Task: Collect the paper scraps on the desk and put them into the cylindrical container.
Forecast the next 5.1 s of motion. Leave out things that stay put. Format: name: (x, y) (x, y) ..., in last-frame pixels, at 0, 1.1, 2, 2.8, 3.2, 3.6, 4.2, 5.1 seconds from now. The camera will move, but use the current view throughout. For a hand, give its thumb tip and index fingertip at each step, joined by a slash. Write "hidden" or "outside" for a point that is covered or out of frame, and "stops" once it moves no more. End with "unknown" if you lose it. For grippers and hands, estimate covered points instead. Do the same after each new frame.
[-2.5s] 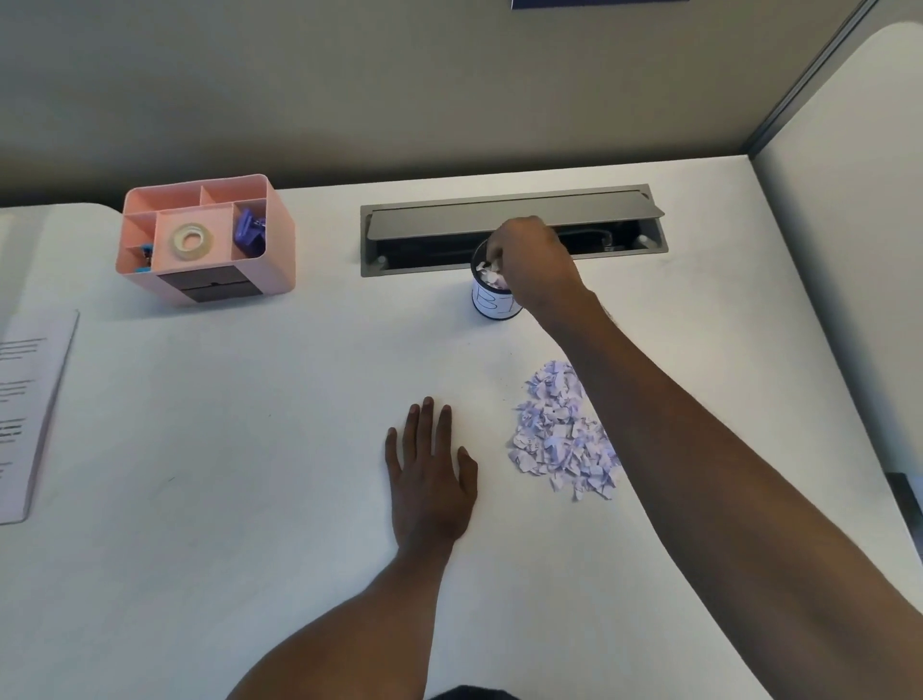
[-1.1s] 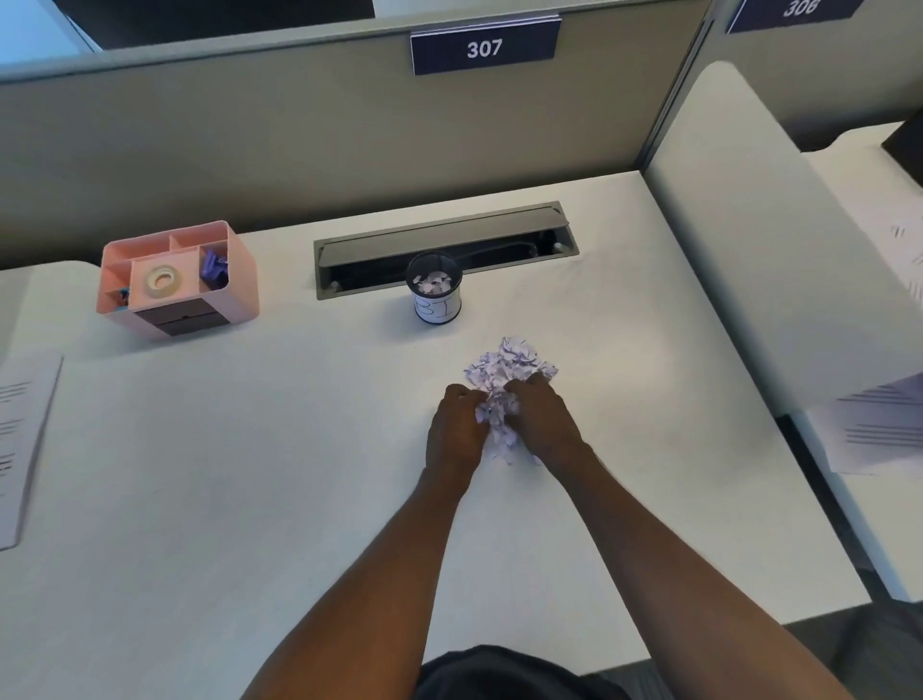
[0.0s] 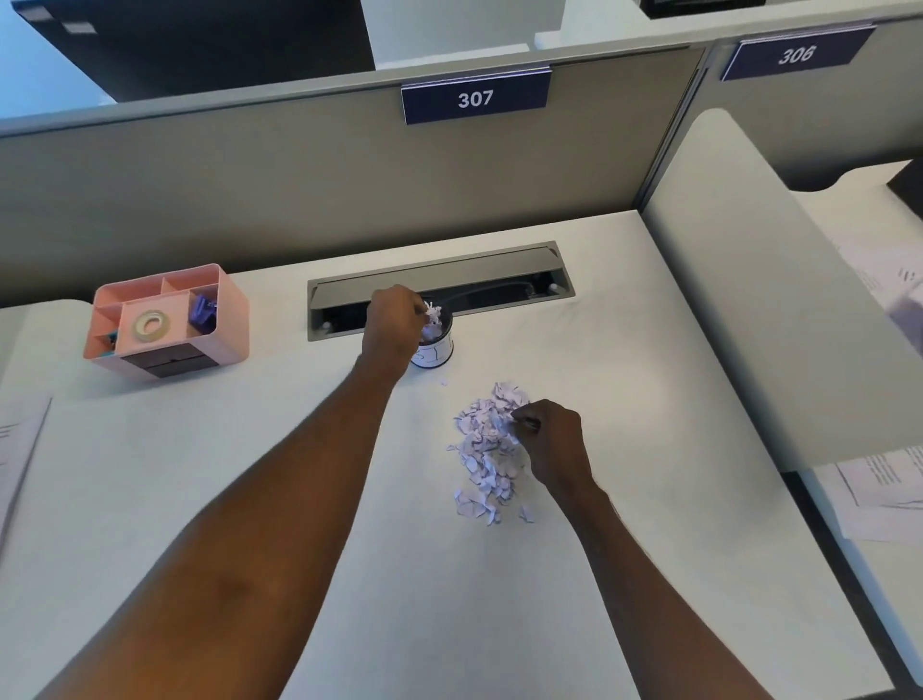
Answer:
pile of white paper scraps: (489, 445) (468, 439) (468, 439) (468, 439) (454, 456) (452, 457) (432, 459) (350, 439)
left hand: (421, 323)/(419, 318) (384, 407)/(385, 378) (396, 469)/(393, 436) stops
right hand: (517, 424)/(518, 422) (433, 320)/(431, 321) (421, 321)/(418, 312) (430, 413)/(417, 384) (487, 397)/(484, 382) (474, 440)/(475, 412) (484, 402)/(482, 398) (427, 330)/(416, 321)

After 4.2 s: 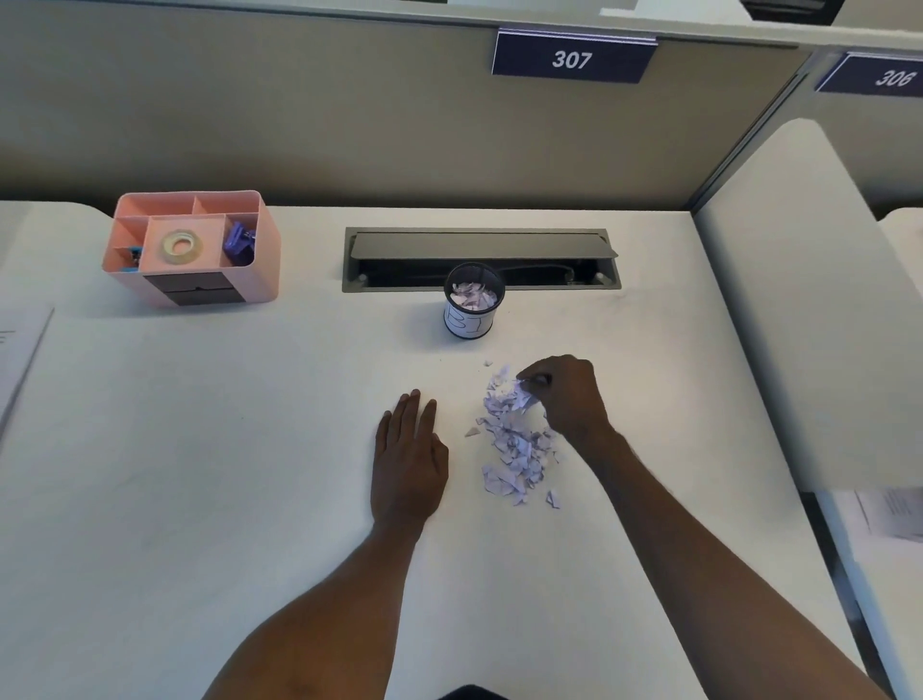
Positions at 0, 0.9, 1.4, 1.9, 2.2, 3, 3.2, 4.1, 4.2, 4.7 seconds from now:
pile of white paper scraps: (515, 433) (471, 401) (471, 401) (471, 401) (501, 454) (514, 437) (513, 437) (511, 419) stops
right hand: (529, 382)/(527, 378) (478, 300)/(467, 288) (477, 310)/(468, 291) (451, 366)/(439, 353) (462, 396)/(455, 389) (570, 382)/(561, 366) (565, 415)/(554, 399) (517, 455)/(544, 424) (517, 448)/(539, 416) (545, 428)/(538, 427)

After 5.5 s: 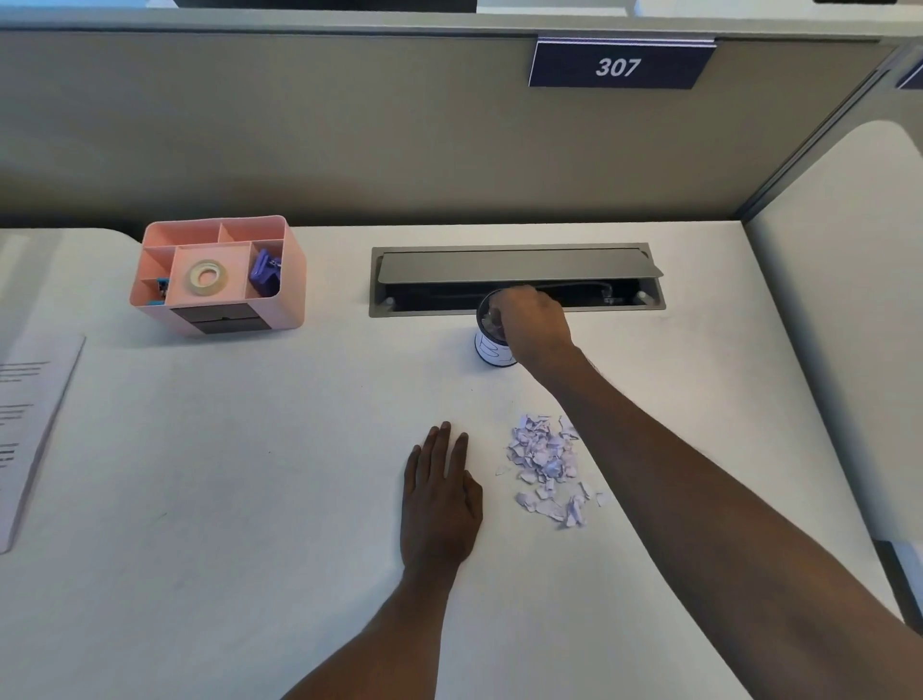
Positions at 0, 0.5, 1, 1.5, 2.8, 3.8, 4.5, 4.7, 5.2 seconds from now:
pile of white paper scraps: (545, 459) (545, 459) (532, 448) (539, 462) (545, 467) (545, 467) (540, 465) (531, 472) (533, 473)
right hand: (511, 329)/(508, 322) (533, 323)/(520, 316) (531, 473)/(533, 436) (561, 461)/(552, 463) (522, 303)/(512, 301) (560, 326)/(554, 335) (582, 429)/(561, 394) (567, 476)/(549, 451) (547, 517)/(579, 480)

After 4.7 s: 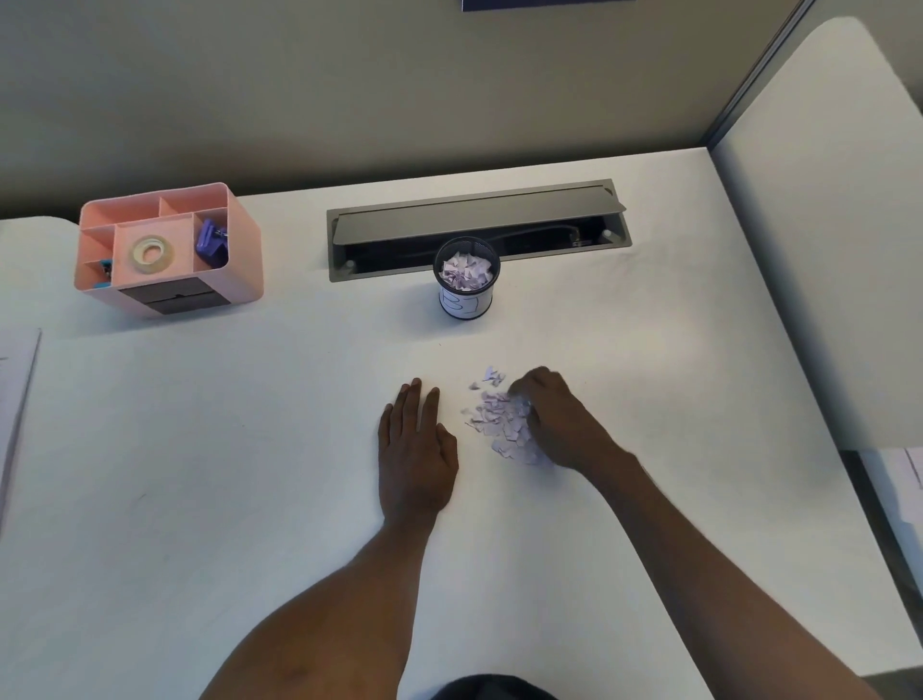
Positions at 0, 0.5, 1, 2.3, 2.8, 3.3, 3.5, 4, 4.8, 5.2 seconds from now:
right hand: (539, 418)/(520, 397) (523, 460)/(552, 422) (525, 434)/(528, 446) (479, 257)/(470, 248) (547, 510)/(583, 456) (536, 456)/(576, 405) (537, 464)/(567, 420) (513, 355)/(491, 323) (505, 448)/(498, 398) (527, 414)/(524, 419)

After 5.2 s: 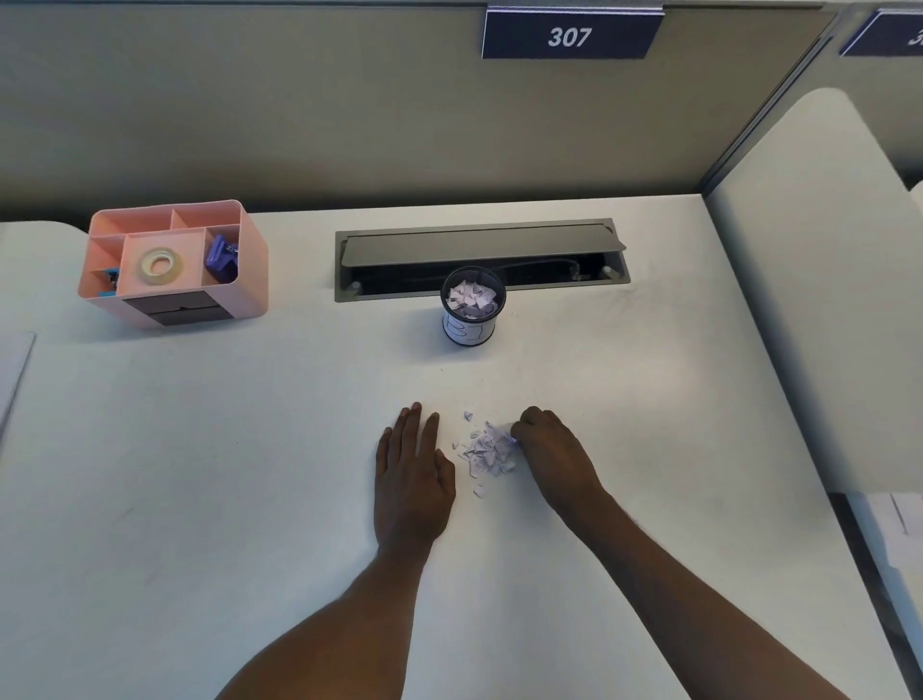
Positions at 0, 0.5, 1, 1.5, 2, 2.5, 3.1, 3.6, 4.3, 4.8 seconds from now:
pile of white paper scraps: (492, 449) (487, 451) (487, 451) (482, 451) (475, 423) (489, 435) (493, 433) (493, 433) (493, 433) (485, 418)
right hand: (526, 443)/(522, 448) (494, 312)/(489, 308) (479, 287)/(475, 282) (463, 496)/(513, 431) (456, 447)/(482, 385) (500, 432)/(499, 434) (490, 294)/(487, 291) (484, 319)/(469, 293) (514, 337)/(518, 331) (478, 427)/(487, 406)

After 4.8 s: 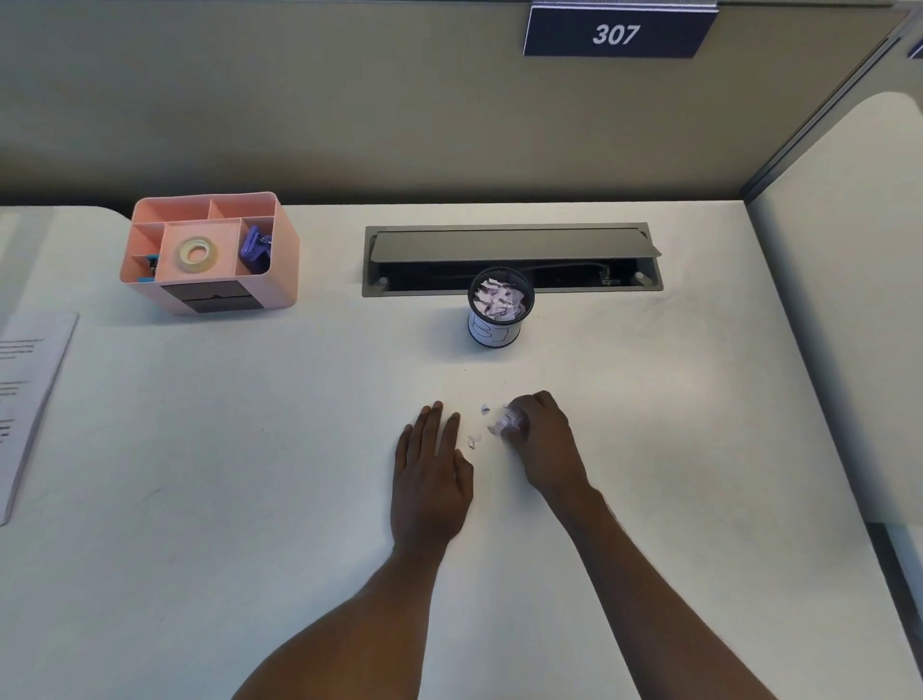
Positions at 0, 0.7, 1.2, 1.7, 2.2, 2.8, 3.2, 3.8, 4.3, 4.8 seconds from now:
pile of white paper scraps: (506, 421) (510, 412) (512, 424) (529, 333) (498, 287) (499, 298) stops
right hand: (499, 430)/(509, 410) (495, 428)/(503, 393) (525, 452)/(516, 454) (531, 333)/(529, 329) (522, 292)/(507, 287) (533, 352)/(537, 339) (524, 439)/(520, 427) (517, 435)/(506, 430) (543, 434)/(534, 429) (532, 294)/(528, 288)

